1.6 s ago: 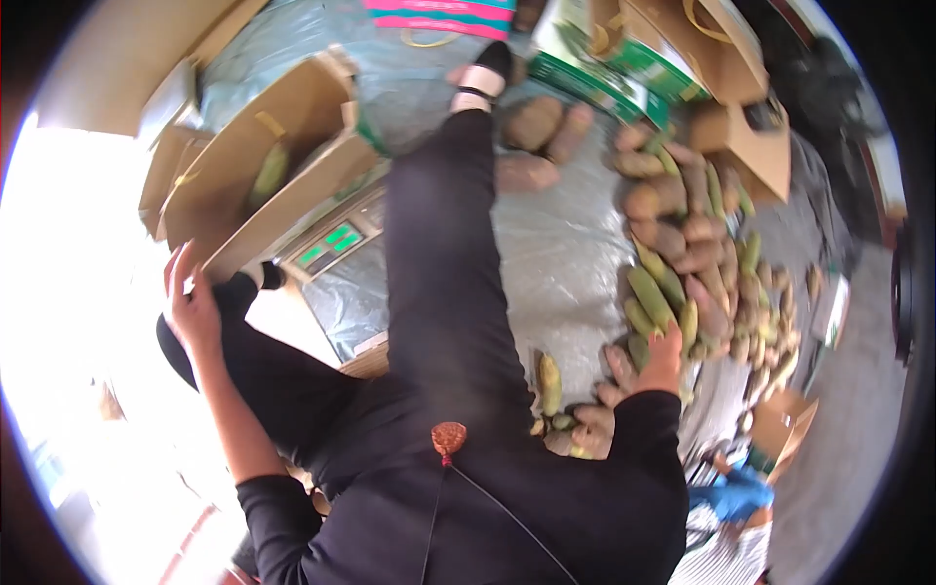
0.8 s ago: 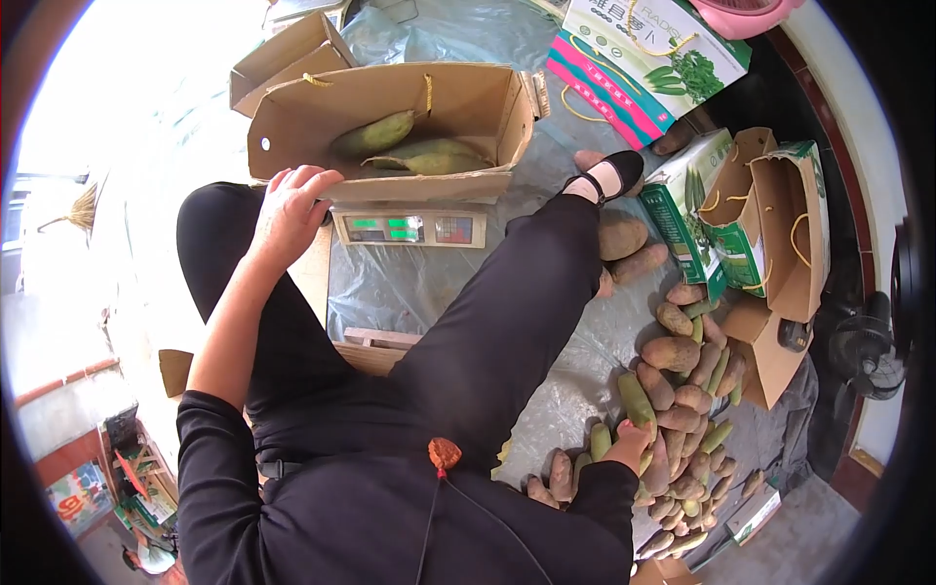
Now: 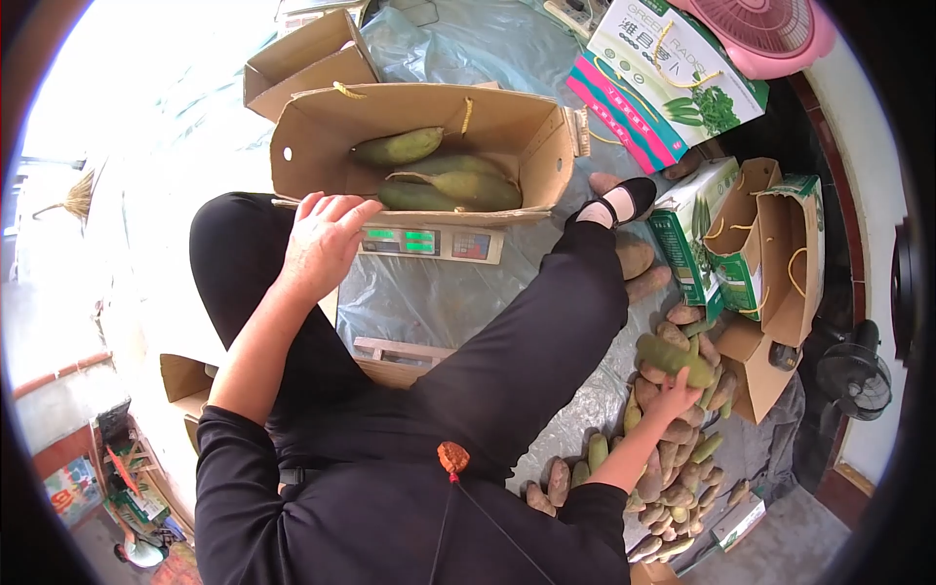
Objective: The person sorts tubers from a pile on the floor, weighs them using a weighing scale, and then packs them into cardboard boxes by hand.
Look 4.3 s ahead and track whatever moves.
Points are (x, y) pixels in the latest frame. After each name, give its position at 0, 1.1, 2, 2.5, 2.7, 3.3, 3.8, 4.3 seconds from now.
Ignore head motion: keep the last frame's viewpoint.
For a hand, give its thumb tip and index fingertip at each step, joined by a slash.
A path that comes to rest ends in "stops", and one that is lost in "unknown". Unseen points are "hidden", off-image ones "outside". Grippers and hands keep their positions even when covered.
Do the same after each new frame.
thick green radish: (674, 361) (378, 189) stops
green radish with a long root tail: (579, 475) (579, 475) (579, 475) (579, 475) (581, 481) (576, 479) (627, 396) (547, 138)
left hand: (357, 234)/(375, 205) (358, 232)/(372, 198) (356, 223)/(374, 189) (357, 226)/(377, 189) (356, 228)/(375, 191) (353, 230)/(368, 191) (351, 236)/(361, 191) (350, 236)/(358, 194)
right hand: (687, 369)/(698, 370) (453, 158)/(460, 138) (482, 416)/(482, 420) (561, 474)/(565, 477) (579, 490)/(591, 494) (561, 497)/(559, 505) (615, 432)/(608, 438) (592, 181)/(607, 143)

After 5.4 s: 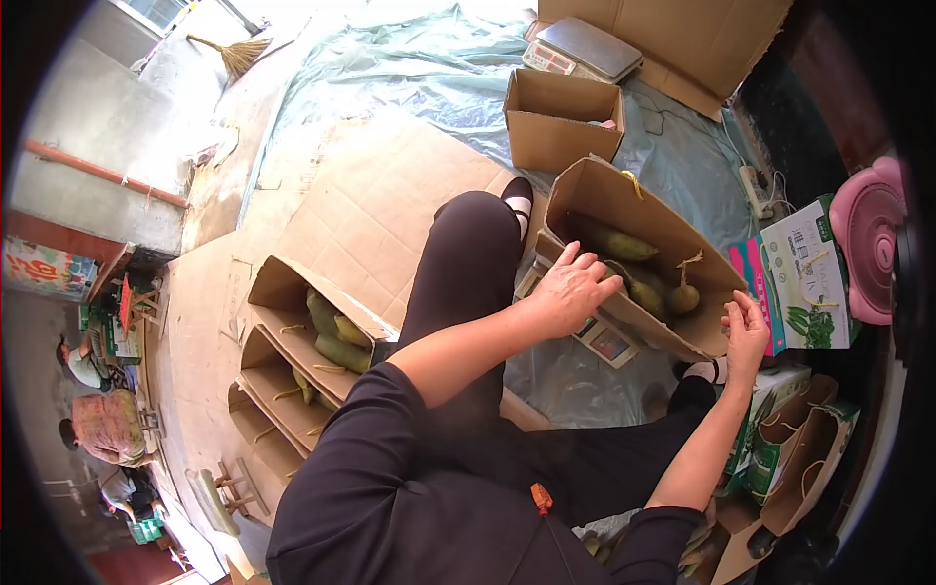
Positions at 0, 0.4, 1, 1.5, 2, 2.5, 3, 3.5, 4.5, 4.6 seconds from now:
left hand: (591, 312)/(615, 281) (591, 310)/(614, 281) (600, 327)/(631, 297) (618, 352)/(625, 338) outside outside outside outside outside outside
right hand: (732, 303)/(734, 292) (732, 305)/(735, 294) (734, 302)/(728, 316) (736, 302)/(729, 326) (729, 300)/(723, 322) stops

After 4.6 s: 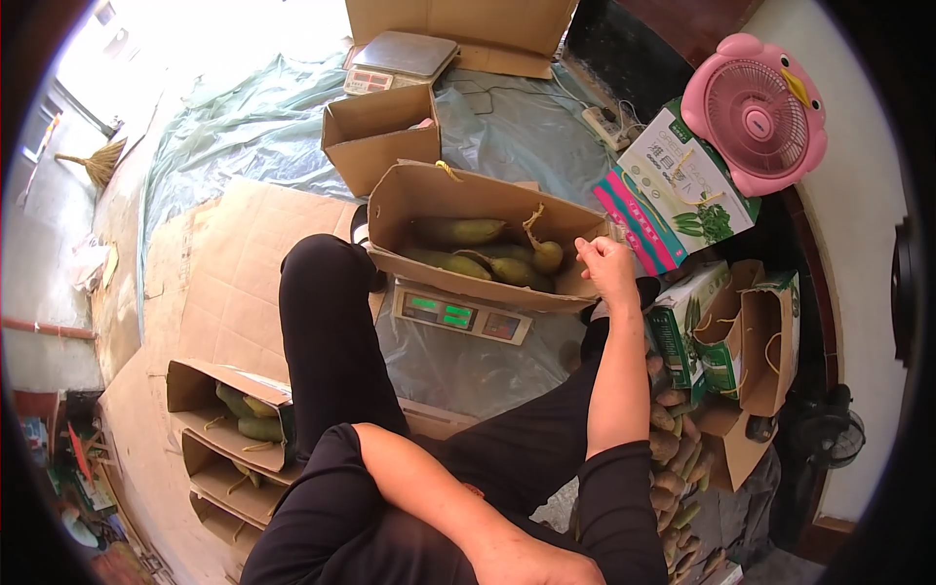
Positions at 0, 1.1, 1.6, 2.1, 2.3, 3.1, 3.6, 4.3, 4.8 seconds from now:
left hand: outside (599, 571)/(581, 571) (634, 580)/(622, 583) (641, 579)/(631, 581) (579, 572)/(567, 564) (450, 398)/(452, 398) stops
right hand: (578, 240)/(582, 261) (593, 231)/(591, 249) (586, 237)/(588, 251) (584, 235)/(586, 250) (586, 235)/(588, 250) (662, 411)/(653, 420) (567, 438)/(565, 440) (592, 385)/(595, 377) (584, 393)/(593, 381)

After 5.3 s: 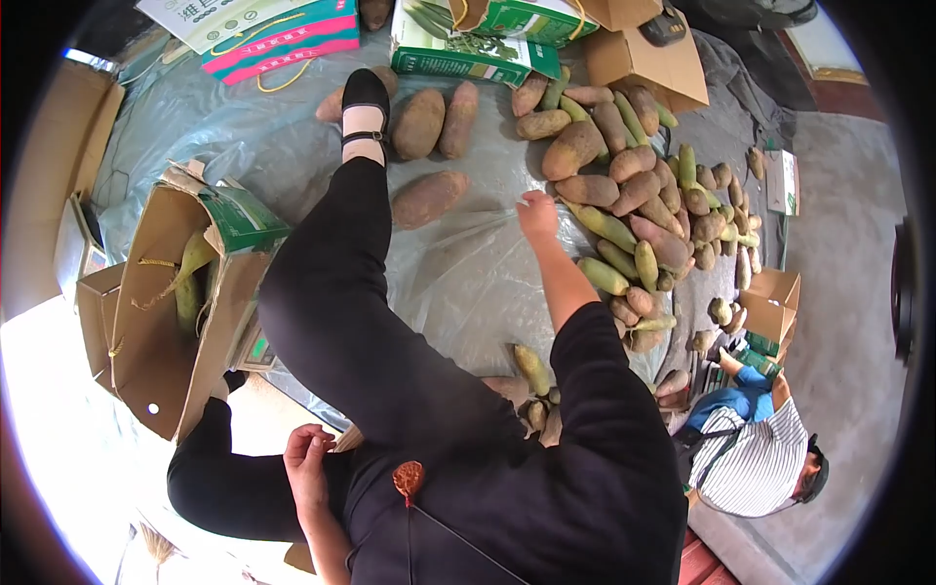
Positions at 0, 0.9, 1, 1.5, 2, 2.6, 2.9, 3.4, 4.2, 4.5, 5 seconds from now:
large brown tuber: (573, 149) (537, 128) (529, 129) (153, 199) (161, 365) (173, 382) stops
cardboard box of green radishes: hidden hidden hidden (368, 575) (368, 575) (368, 575) (368, 575) (368, 575) (368, 575) (368, 575) (383, 560)
left hand: (319, 436)/(319, 429) (316, 425)/(319, 418) (322, 426)/(324, 418) (322, 442)/(322, 429) (314, 460)/(312, 445) (327, 463)/(328, 449) (329, 459)/(327, 446) (318, 482)/(311, 474) (337, 562)/(333, 567) (384, 571)/outside (396, 565)/(406, 565)
right hand: (516, 202)/(524, 195) (534, 114)/(533, 133) (530, 121)/(528, 136) (192, 229)/(198, 150) (169, 379)/(146, 341) (114, 298)/(111, 270) (143, 206)/(146, 189) (157, 187)/(161, 171) (172, 162)/(178, 147) (177, 156)/(181, 141) (193, 145)/(198, 130)

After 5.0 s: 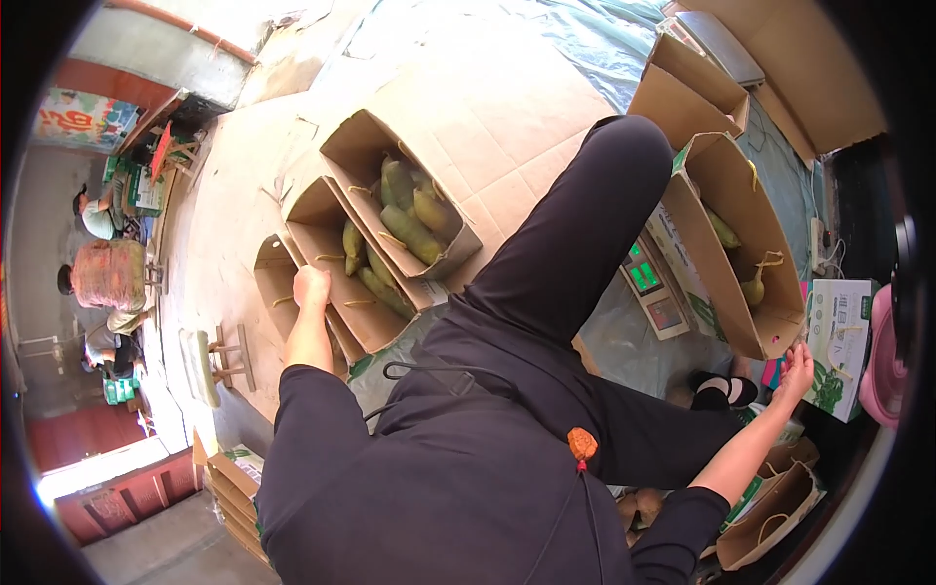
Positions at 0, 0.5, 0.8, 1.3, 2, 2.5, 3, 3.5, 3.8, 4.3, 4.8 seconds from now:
cardboard box of green radishes: (351, 266) (348, 253) (343, 255) (330, 247) stops
left hand: (329, 272)/(321, 282) (301, 263)/(301, 266) (305, 261)/(302, 264) (445, 271)/(430, 263) (459, 284)/(445, 283) (466, 270)/(451, 272) (461, 273)/(448, 272) (553, 101)/(539, 112) (701, 121)/(681, 108) (697, 156)/(692, 152) (685, 140)/(678, 144)
right hand: (801, 344)/(802, 341) (798, 346)/(799, 342) (797, 352)/(798, 349) (797, 346)/(799, 342) (793, 340)/(796, 337) (795, 340)/(796, 336) (797, 337)/(798, 335) (782, 331)/(784, 337) (779, 332)/(778, 335) (781, 328)/(777, 330) (797, 315)/(793, 324)

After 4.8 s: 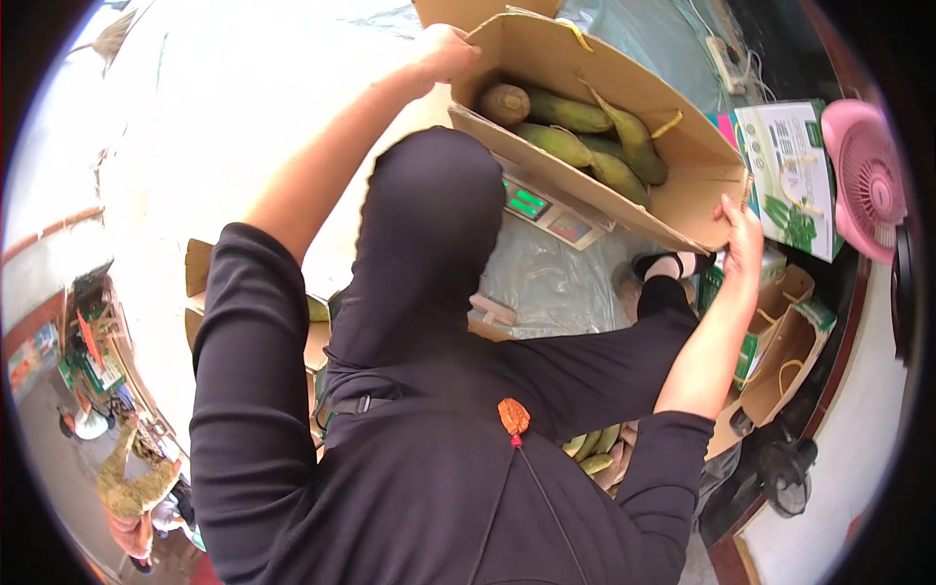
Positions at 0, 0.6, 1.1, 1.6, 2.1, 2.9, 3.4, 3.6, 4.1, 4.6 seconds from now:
open cardboard box with yellow rope handles: (597, 135) (340, 75) (261, 225) stops
left hand: (478, 55)/(471, 64) (226, 100)/(236, 112) (199, 196)/(193, 191) (211, 223)/(195, 210) (239, 249)/(222, 233) (261, 253)/(237, 243) (274, 245)/(254, 233) (272, 240)/(251, 230) (401, 174)/(386, 113) (574, 159)/(566, 99)
right hand: (724, 196)/(723, 208) (448, 44)/(466, 40) (305, 254)/(329, 246) (304, 135)/(321, 132) (628, 120)/(627, 117) (655, 198)/(654, 198) (644, 208)/(648, 205) (652, 208)/(656, 203) (798, 278)/(792, 264) (804, 362)/(797, 355)

